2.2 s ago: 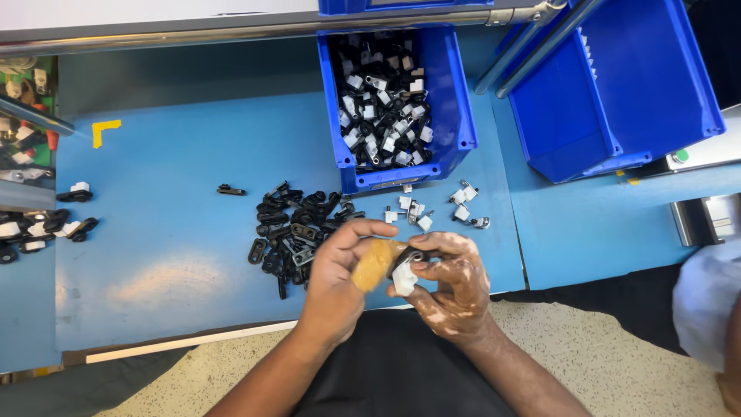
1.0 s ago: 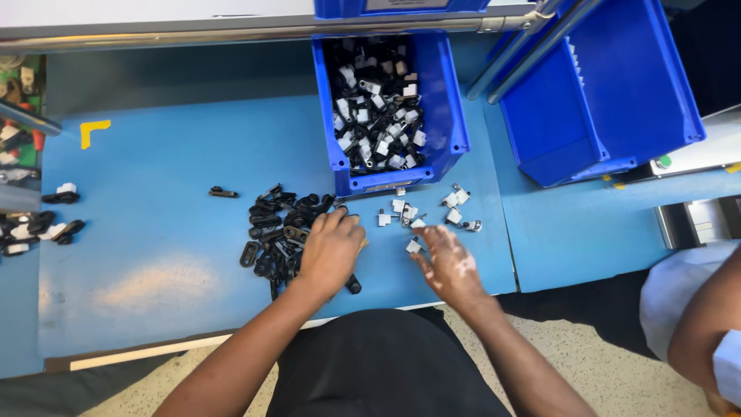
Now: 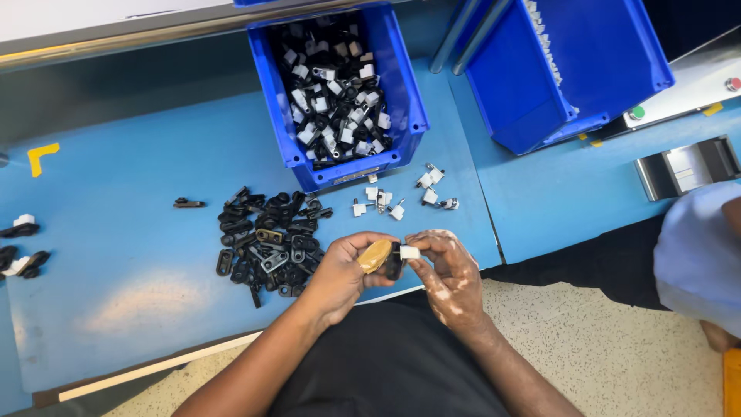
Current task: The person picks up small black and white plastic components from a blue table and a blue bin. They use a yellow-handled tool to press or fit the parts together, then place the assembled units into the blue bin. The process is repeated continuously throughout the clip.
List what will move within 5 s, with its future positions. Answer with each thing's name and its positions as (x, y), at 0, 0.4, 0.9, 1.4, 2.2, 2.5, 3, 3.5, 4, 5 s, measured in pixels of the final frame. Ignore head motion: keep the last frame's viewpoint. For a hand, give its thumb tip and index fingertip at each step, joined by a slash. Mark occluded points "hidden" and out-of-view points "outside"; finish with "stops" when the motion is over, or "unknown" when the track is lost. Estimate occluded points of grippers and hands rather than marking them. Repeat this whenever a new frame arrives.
white plastic block with metal tab: (409, 251) (398, 265) (389, 262) (391, 265) (340, 289) (372, 284) (385, 281) (398, 277) hidden hidden
black oval plastic link: (394, 261) (387, 271) (383, 253) (381, 269) (326, 288) (344, 279) (379, 260) (390, 255) hidden hidden
white plastic block with metal tab: (397, 212) (397, 212) (397, 212) (397, 212) (397, 212) (397, 212) (397, 212) (397, 212) (417, 230) (397, 256)
left hand: (383, 252)/(393, 247) (380, 259)/(386, 258) (376, 269)/(370, 241) (366, 277)/(363, 254) (315, 304)/(300, 286) (337, 295)/(324, 281) (360, 266)/(355, 250) (379, 261)/(365, 235) (355, 235)/(355, 229) (368, 268)/(380, 249)
right hand: (413, 263)/(414, 247) (405, 266)/(399, 254) (388, 276)/(400, 251) (392, 275)/(406, 252) (332, 305)/(345, 272) (346, 294)/(357, 286) (383, 292)/(394, 270) (405, 293)/(404, 269) (413, 243)/(412, 219) (402, 262)/(398, 245)

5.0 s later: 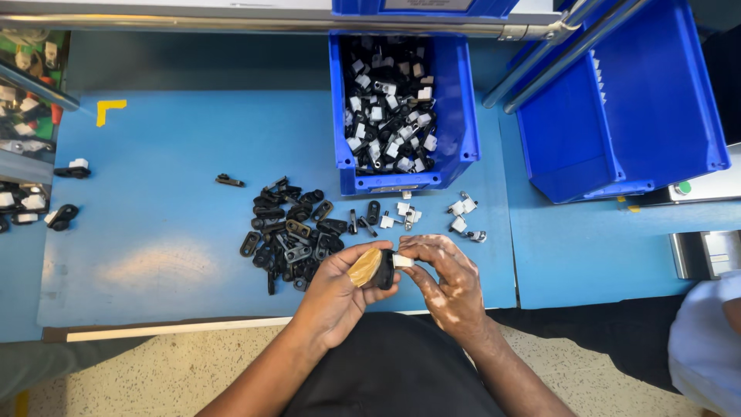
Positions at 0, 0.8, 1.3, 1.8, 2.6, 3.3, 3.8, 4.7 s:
white plastic block with metal tab: (403, 261) (392, 261) (400, 263) (415, 271) (402, 293) (397, 292) hidden hidden
black oval plastic link: (386, 269) (391, 277) (386, 264) (383, 268) (409, 265) (403, 269) hidden hidden
white plastic block with metal tab: (387, 221) (387, 221) (387, 221) (387, 221) (387, 221) (387, 221) (387, 221) (396, 255)
black oval plastic link: (373, 212) (373, 212) (373, 212) (373, 212) (373, 212) (373, 212) (379, 218) (381, 252)
left hand: (372, 268)/(387, 251) (377, 278)/(380, 255) (379, 268)/(374, 240) (366, 274)/(359, 254) (389, 278)/(385, 258) (385, 264)/(381, 236) (375, 244)/(379, 229) (367, 254)/(382, 237)
right hand: (406, 267)/(405, 250) (398, 273)/(392, 249) (389, 275)/(397, 250) (388, 284)/(396, 270) (378, 315)/(416, 283) (376, 303)/(406, 275) (403, 233)/(405, 214) (392, 264)/(395, 246)

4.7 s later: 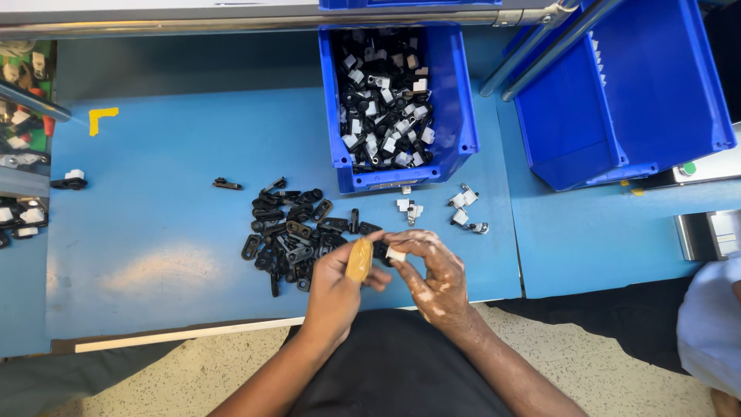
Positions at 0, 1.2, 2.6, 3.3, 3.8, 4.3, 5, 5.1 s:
white plastic block with metal tab: (396, 254) (400, 267) (417, 264) (411, 277) (415, 275) hidden hidden hidden
black oval plastic link: (381, 251) (388, 260) (394, 259) (410, 256) (411, 258) hidden hidden hidden
white plastic block with metal tab: (415, 211) (415, 211) (415, 211) (415, 211) (415, 211) (415, 211) (425, 244) (416, 248)
left hand: (367, 254)/(381, 236) (376, 278)/(376, 241) (373, 280)/(362, 256) (387, 252)/(383, 225) (400, 260)/(398, 238) (380, 246)/(385, 235) (372, 255)/(382, 233) (377, 257)/(387, 232)
right hand: (392, 263)/(394, 245) (392, 284)/(408, 257) (391, 275)/(405, 252) (394, 290)/(424, 263) (397, 288)/(422, 262) (435, 224)/(444, 203) (416, 259)/(419, 242) (411, 261)/(413, 244)

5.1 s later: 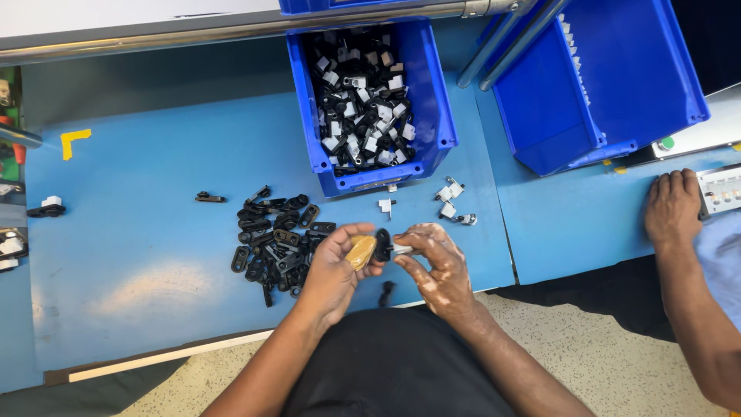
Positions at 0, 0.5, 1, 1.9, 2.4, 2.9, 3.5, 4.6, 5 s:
white plastic block with metal tab: (402, 248) (401, 255) (389, 271) (395, 266) (414, 272) (425, 271) (404, 292) hidden hidden
black oval plastic link: (383, 244) (388, 246) (375, 283) (387, 256) (404, 263) (396, 261) (407, 270) hidden hidden
white plastic block with metal tab: (384, 205) (384, 205) (384, 205) (384, 205) (384, 205) (384, 205) (384, 205) (422, 232) (420, 243)
black oval plastic link: hidden hidden hidden hidden hidden hidden hidden (380, 262) (393, 255)
left hand: (365, 258)/(374, 232) (382, 265)/(381, 240) (370, 256)/(379, 260) (375, 278)/(375, 245) (384, 279)/(376, 252) (384, 272)/(371, 247) (386, 264)/(380, 245) (381, 278)/(377, 254) (382, 260)/(394, 239)
right hand: (399, 261)/(400, 243) (401, 267)/(405, 244) (398, 276)/(399, 260) (395, 284)/(405, 252) (400, 289)/(414, 252) (407, 282)/(410, 256) (399, 292)/(420, 272) (416, 236)/(419, 227) (423, 252)/(422, 239)

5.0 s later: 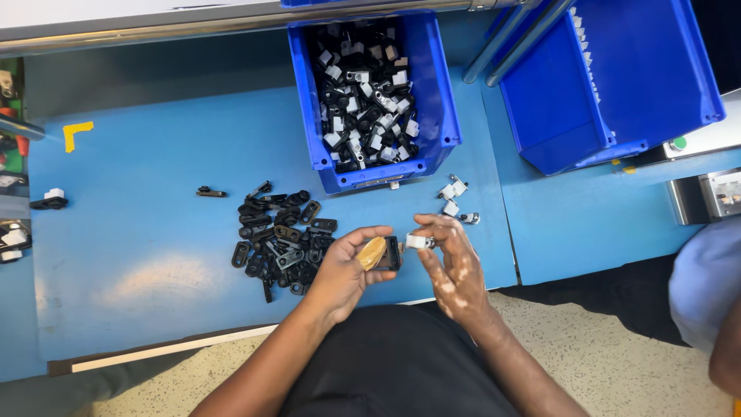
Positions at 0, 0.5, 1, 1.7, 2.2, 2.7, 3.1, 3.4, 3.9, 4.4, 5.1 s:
white plastic block with metal tab: (417, 241) (400, 268) (404, 263) (402, 282) (403, 277) (418, 270) (406, 266) (399, 282) (401, 271) hidden hidden
black oval plastic link: (390, 253) (384, 266) (394, 271) (392, 268) (391, 270) (390, 272) (389, 247) (393, 262) (401, 250) hidden hidden
white plastic block with metal tab: (394, 184) (394, 184) (394, 184) (394, 184) (394, 184) (394, 184) (394, 184) (394, 184) (394, 184) (394, 184) (399, 240)
left hand: (379, 258)/(391, 236) (378, 265)/(391, 262) (383, 276)/(391, 248) (385, 280)/(383, 257) (384, 284)/(377, 260) (376, 278)/(367, 260) (379, 266)/(372, 246) (382, 251)/(380, 234) (384, 267)/(376, 234) (359, 271)/(362, 252) (362, 253)/(374, 240)
right hand: (420, 249)/(419, 237) (407, 269)/(400, 262) (401, 281)/(409, 247) (390, 303)/(404, 269) (403, 291)/(413, 265) (397, 279)/(407, 262) (397, 286)/(402, 260) (394, 288)/(406, 264) (391, 283)/(404, 257) (391, 209)/(406, 187) (404, 249)/(400, 233)

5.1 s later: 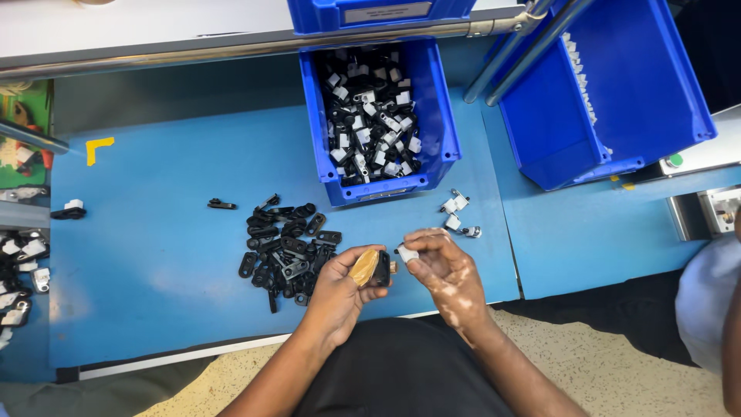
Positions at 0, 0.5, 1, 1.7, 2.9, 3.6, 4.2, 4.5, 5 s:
white plastic block with metal tab: (408, 253) (397, 272) (401, 265) (416, 271) (403, 292) (405, 221) hidden hidden hidden
black oval plastic link: (381, 269) (381, 272) (392, 260) (405, 276) (413, 268) (410, 205) hidden hidden hidden
white plastic block with metal tab: hidden hidden hidden hidden hidden hidden hidden (426, 248) (409, 261)
black oval plastic link: hidden hidden hidden hidden hidden hidden (368, 258) (373, 257) (395, 263)
left hand: (371, 266)/(383, 253) (374, 262)/(386, 271) (382, 281)/(380, 248) (389, 282)/(388, 265) (390, 273)/(387, 255) (374, 283)/(377, 263) (370, 266)/(373, 253) (366, 270)/(375, 240) (378, 265)/(387, 250)
right hand: (413, 261)/(409, 246) (407, 281)/(400, 272) (404, 285)/(412, 258) (413, 284)/(434, 258) (392, 304)/(417, 277) (401, 250)/(429, 192) (402, 250)/(396, 241) (422, 255)/(424, 234) (408, 273)/(412, 252)

